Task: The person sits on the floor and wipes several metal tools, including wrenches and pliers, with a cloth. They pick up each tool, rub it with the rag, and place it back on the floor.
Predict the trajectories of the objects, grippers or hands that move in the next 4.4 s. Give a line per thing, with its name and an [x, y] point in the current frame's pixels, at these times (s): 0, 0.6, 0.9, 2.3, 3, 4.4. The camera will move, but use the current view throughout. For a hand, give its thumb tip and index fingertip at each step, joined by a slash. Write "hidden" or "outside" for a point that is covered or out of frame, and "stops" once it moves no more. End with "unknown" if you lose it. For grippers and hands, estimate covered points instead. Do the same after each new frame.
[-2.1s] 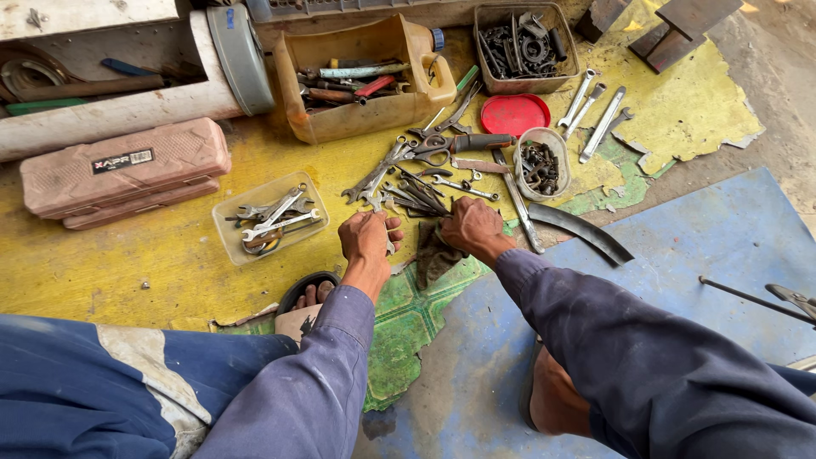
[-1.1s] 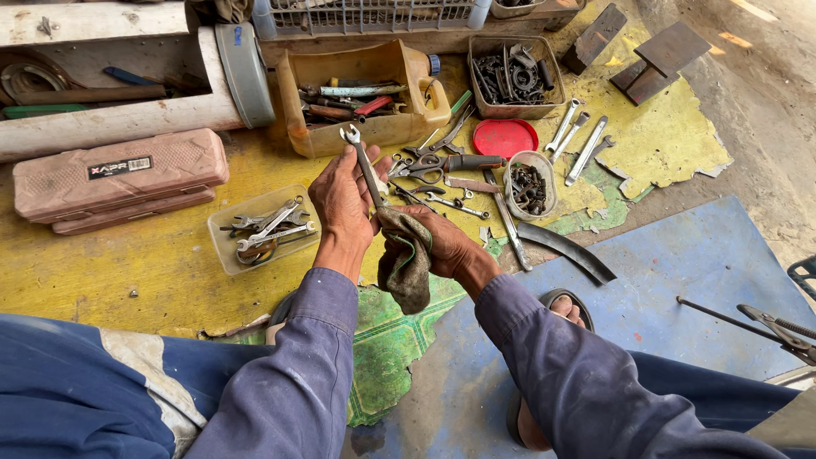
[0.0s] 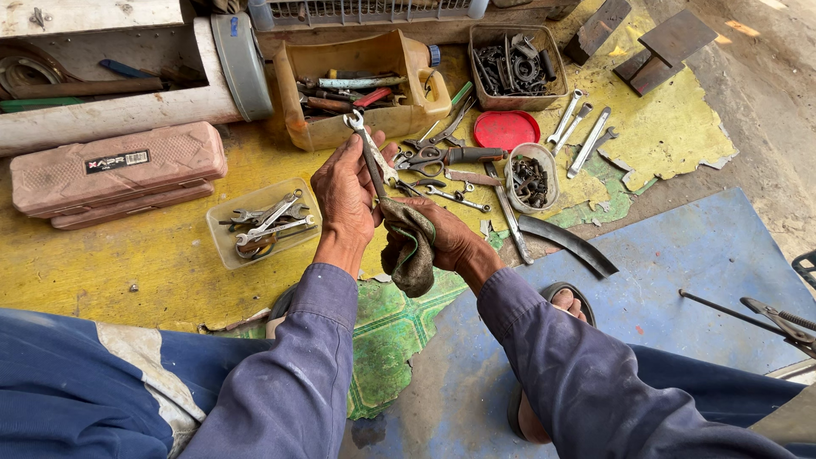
dirty olive-green rag: [408, 249] [427, 258] [424, 263] [426, 263] [424, 245] [418, 207]
shiny open-end wrench: [374, 150] [309, 126] [311, 127] [313, 128] [337, 143] [395, 200]
dark combination wrench: [371, 163] [373, 187] [370, 191] [371, 192] [381, 164] [396, 247]
left hand: [354, 138]/[368, 130] [293, 122]/[296, 112] [294, 120]/[298, 111] [296, 124]/[301, 114] [326, 137]/[333, 132] [411, 198]/[410, 210]
right hand: [395, 199]/[387, 215] [401, 232]/[393, 246] [397, 234]/[389, 248] [403, 228]/[393, 247] [403, 208]/[392, 224] [424, 178]/[419, 200]

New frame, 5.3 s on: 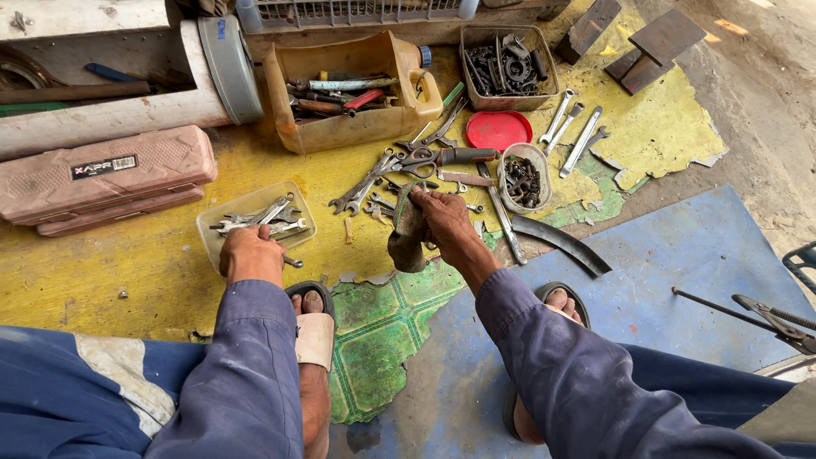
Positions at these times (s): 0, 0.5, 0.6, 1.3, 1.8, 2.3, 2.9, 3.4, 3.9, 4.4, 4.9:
dirty olive-green rag: [407, 229] [393, 182] [404, 166] [446, 131] [431, 117] [443, 97] [454, 91] [519, 72] [486, 103] [498, 104] [448, 101]
dark combination wrench: [288, 260] [372, 159] [380, 159] [437, 160] [432, 140] [443, 72] [494, 87] [515, 119] [503, 128] [472, 102] [471, 127]
left hand: [245, 236]/[255, 235] [357, 150]/[377, 156] [376, 141]/[403, 167] [438, 171]/[438, 197] [441, 150]/[452, 177] [426, 116]/[438, 152] [473, 132]/[463, 163] [490, 149]/[473, 176] [483, 158]/[477, 163] [464, 121]/[474, 143] [480, 150]/[470, 167]
right hand: [414, 188]/[414, 207] [413, 158]/[402, 163] [406, 155]/[403, 150] [466, 111]/[454, 119] [460, 95]/[453, 105] [452, 104]/[437, 111] [514, 70]/[496, 69] [578, 57]/[567, 62] [549, 63]/[535, 69] [570, 62]/[506, 64] [492, 79]/[486, 79]

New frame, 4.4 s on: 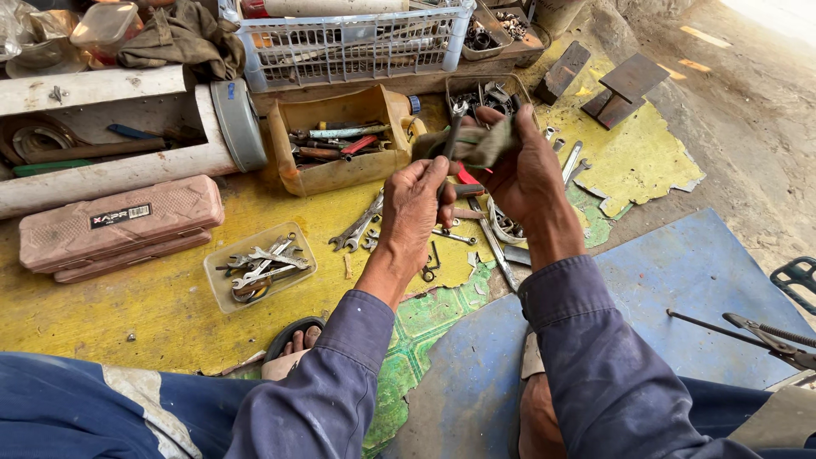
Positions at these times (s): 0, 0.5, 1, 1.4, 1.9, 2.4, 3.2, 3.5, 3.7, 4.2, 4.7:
dirty olive-green rag: [474, 143] [430, 142] [434, 138] [436, 130] [423, 135] [396, 173] [389, 183] [404, 179] [404, 184] [428, 170] [410, 212]
dark combination wrench: [450, 143] [452, 164] [448, 173] [442, 161] [448, 92] [361, 139] [342, 145] [367, 147] [373, 151] [361, 163] [373, 189]
left hand: [444, 160]/[455, 178] [461, 183]/[454, 199] [438, 164]/[449, 186] [434, 172]/[447, 187] [428, 164]/[441, 176] [370, 144]/[375, 154] [358, 148]/[367, 145] [367, 143]/[379, 138] [373, 151]/[387, 146] [355, 152]/[361, 151] [361, 184]/[370, 181]
right hand: [533, 105]/[479, 109] [467, 122]/[463, 123] [474, 122]/[475, 132] [465, 117]/[463, 120] [444, 128]/[437, 135] [393, 184]/[387, 166] [383, 180]/[382, 173] [403, 167]/[392, 164] [409, 164]/[395, 165] [437, 135]/[419, 156] [413, 181]/[420, 202]

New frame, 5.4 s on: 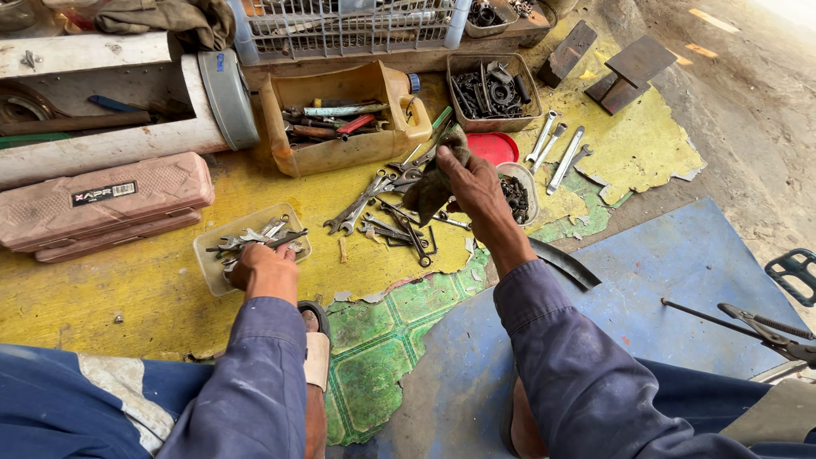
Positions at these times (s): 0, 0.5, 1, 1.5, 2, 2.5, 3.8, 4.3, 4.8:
dirty olive-green rag: [436, 179] [471, 185] [430, 266] [415, 243] [422, 190] [430, 170] [482, 148] [510, 128] [512, 132]
dark combination wrench: [274, 242] [273, 242] [262, 259] stops
silver combination wrench: hidden hidden hidden hidden [391, 123] [388, 90] hidden hidden hidden
left hand: [248, 252]/[259, 261] [245, 249]/[254, 258] [362, 219]/[366, 220] [398, 198]/[401, 218] [402, 152]/[397, 165] [409, 108]/[405, 130] [464, 130]/[476, 154] [495, 154]/[484, 181] [498, 149]/[491, 169]
right hand: [443, 151]/[442, 173] [472, 174]/[478, 187] [423, 260]/[437, 256] [403, 226]/[418, 229] [409, 165]/[427, 170] [447, 185]/[457, 128] [488, 118]/[461, 135] [532, 104]/[516, 103] [531, 103]/[519, 98]

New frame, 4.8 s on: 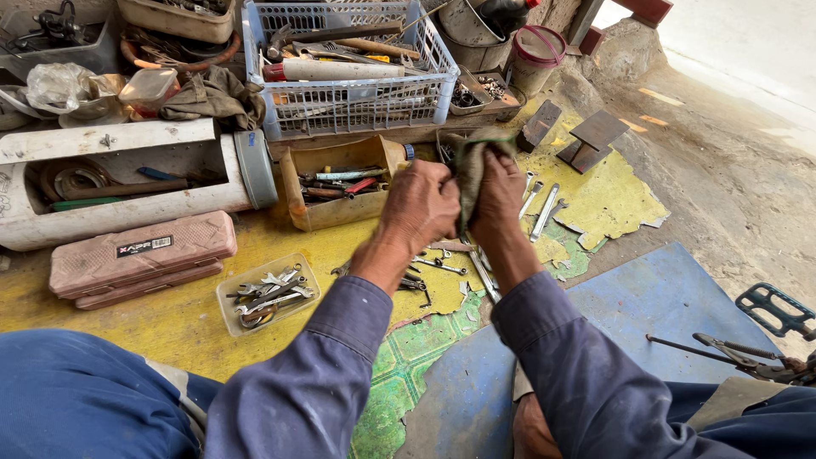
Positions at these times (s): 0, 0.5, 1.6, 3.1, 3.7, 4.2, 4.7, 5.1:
dirty olive-green rag: [474, 172] [460, 156] [456, 162] [431, 178] [436, 176] [436, 182] [432, 154] [435, 148]
left hand: [457, 180]/[454, 196] [445, 168]/[441, 184] [444, 150]/[442, 165] [398, 113]/[397, 152] [392, 96]/[399, 131] [414, 104]/[411, 139] [392, 96]/[388, 139] [399, 98]/[397, 141]
right hand: [486, 149]/[477, 146] [472, 146]/[462, 142] [463, 136]/[449, 133] [437, 150]/[427, 150] [442, 143]/[433, 135] [444, 135]/[426, 129] [427, 145]/[429, 125] [425, 140]/[425, 126]

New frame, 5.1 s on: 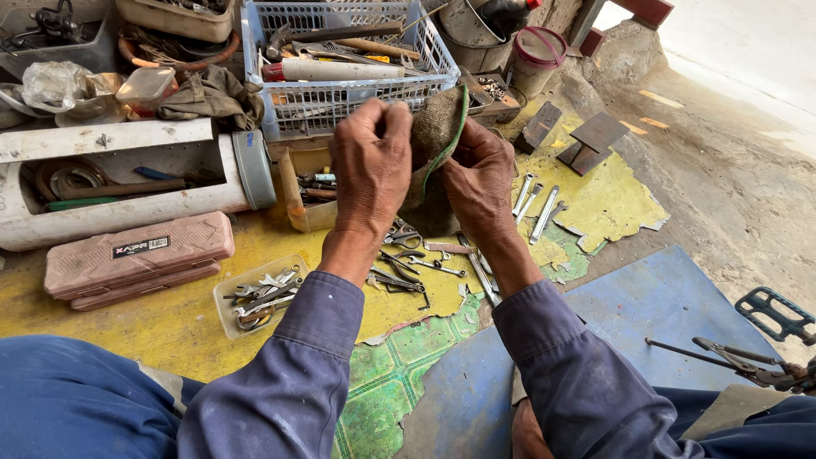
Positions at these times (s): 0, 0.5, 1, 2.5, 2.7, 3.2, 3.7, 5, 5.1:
dirty olive-green rag: [433, 150] [426, 172] [429, 167] [446, 168] [448, 171] [449, 174] [441, 169] [433, 163] [440, 159]
silver combination wrench: [399, 123] [390, 117] [387, 122] [408, 114] [416, 120] hidden hidden hidden hidden
left hand: [397, 101]/[395, 144] [359, 81]/[367, 126] [356, 94]/[374, 132] [361, 92]/[381, 130] [382, 104]/[396, 135] [429, 145]/[432, 160] [409, 125]/[408, 138] [409, 130]/[407, 139] [414, 134]/[412, 140]
right hand: [423, 143]/[423, 128] [429, 150]/[426, 134] [419, 155]/[421, 141] [478, 139]/[466, 137] [474, 136]/[467, 137] [461, 138]/[450, 137] [450, 142]/[443, 135] [436, 146]/[427, 138] [443, 143]/[438, 134]

